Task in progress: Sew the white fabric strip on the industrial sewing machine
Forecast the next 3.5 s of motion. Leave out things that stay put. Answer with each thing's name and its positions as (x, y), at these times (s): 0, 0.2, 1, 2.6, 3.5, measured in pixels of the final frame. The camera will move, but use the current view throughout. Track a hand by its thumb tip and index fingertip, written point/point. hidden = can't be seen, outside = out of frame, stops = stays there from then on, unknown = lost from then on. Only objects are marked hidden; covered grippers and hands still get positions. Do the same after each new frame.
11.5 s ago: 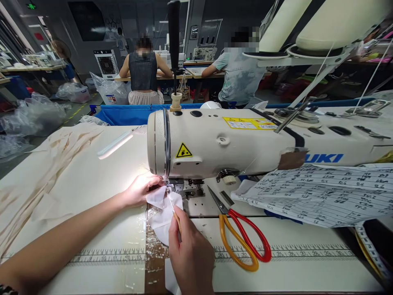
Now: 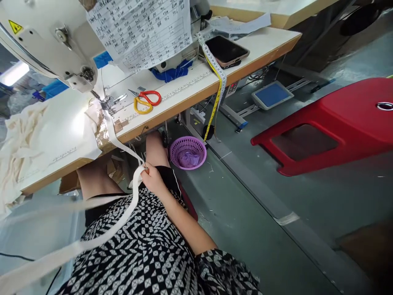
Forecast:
white fabric piece: (91, 139) (91, 139) (83, 131) (88, 118) (97, 116)
wooden-handled awl: (146, 169) (140, 172) (107, 127) (72, 126) (103, 107)
long white elastic strip: (134, 193) (129, 181) (97, 124) (90, 110) (90, 110)
right hand: (141, 169)/(141, 172) (137, 175)/(130, 169) (98, 130)/(102, 130) (73, 127)/(68, 126) (101, 104)/(104, 109)

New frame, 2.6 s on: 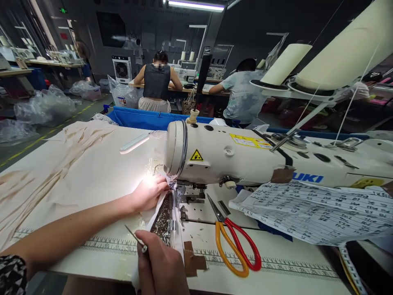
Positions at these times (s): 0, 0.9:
white fabric piece: (154, 216) (163, 215)
wooden-handled awl: (141, 244) (180, 217)
right hand: (142, 251)/(135, 235) (183, 219)/(176, 213)

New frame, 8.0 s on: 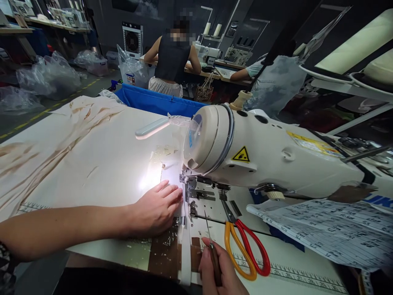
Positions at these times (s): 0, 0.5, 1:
white fabric piece: (172, 179) (172, 175) (172, 169)
left hand: (174, 212)/(180, 203) (175, 213)/(177, 206) (176, 202)/(170, 203)

